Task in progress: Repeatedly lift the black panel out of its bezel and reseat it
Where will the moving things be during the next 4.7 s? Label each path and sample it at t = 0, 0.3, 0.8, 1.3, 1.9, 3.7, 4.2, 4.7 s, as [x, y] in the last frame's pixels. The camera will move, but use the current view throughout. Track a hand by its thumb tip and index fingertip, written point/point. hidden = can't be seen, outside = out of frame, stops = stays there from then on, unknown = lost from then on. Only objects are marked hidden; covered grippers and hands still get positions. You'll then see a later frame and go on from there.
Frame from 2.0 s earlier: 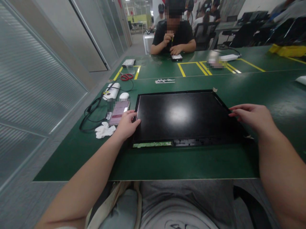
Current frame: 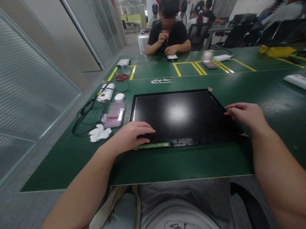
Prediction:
left hand: [149, 139]/[156, 134] [149, 139]/[156, 135] [143, 140]/[151, 137] [142, 142]/[152, 135] [142, 141]/[152, 136] [128, 128]/[139, 119] [128, 128]/[139, 120] [128, 125]/[135, 117]

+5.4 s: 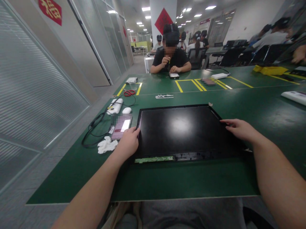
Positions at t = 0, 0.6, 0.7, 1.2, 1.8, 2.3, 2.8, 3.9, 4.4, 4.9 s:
glossy black display panel: [182, 130] [181, 130] [181, 130] [183, 129] [184, 127] [182, 125] [181, 125] [179, 122] [185, 113] [208, 109]
left hand: [135, 136]/[140, 130] [134, 136]/[141, 130] [134, 136]/[141, 130] [136, 136]/[142, 125] [139, 129]/[136, 121] [141, 128]/[135, 119] [141, 125]/[144, 120] [146, 129]/[143, 117] [138, 124]/[135, 111] [135, 121]/[143, 120]
right hand: [225, 126]/[219, 124] [226, 128]/[218, 124] [226, 128]/[218, 124] [225, 127]/[221, 122] [225, 127]/[223, 123] [226, 126]/[222, 122] [225, 126]/[221, 122] [223, 121]/[221, 120] [237, 113]/[227, 111] [259, 112]/[241, 106]

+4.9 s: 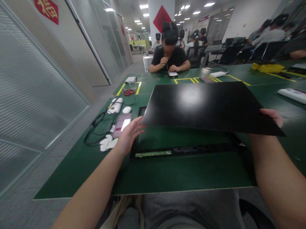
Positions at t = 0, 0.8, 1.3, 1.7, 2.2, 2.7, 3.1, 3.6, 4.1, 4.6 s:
glossy black display panel: [206, 106] [253, 104] [246, 106] [242, 105] [241, 105] [221, 103] [205, 101] [187, 115] [172, 118] [173, 118]
left hand: [136, 119]/[144, 118] [147, 128]/[149, 125] [159, 147]/[161, 140] [159, 148]/[162, 143] [160, 160]/[165, 148] [155, 137]/[156, 131] [133, 119]/[138, 119] [134, 122]/[140, 114] [128, 120]/[134, 111] [129, 123]/[135, 111]
right hand: [255, 108]/[238, 104] [266, 110]/[269, 109] [257, 114]/[262, 114] [253, 116]/[257, 114] [251, 116]/[255, 112] unknown

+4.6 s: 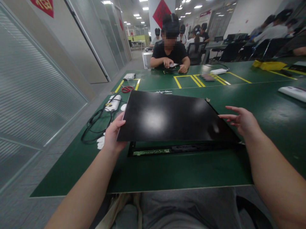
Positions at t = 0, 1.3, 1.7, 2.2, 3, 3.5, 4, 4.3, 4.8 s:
left hand: [127, 120]/[133, 109] [131, 120]/[134, 111] [132, 121]/[133, 112] [135, 122]/[135, 114] [136, 123]/[135, 115] [136, 123]/[136, 115] [138, 123]/[135, 117] [139, 124]/[135, 117] [141, 125]/[136, 118]
right hand: [230, 110]/[224, 108] [234, 108]/[223, 110] [239, 106]/[227, 110] [238, 106]/[226, 110] [230, 109]/[223, 113] [225, 110]/[219, 114] unknown

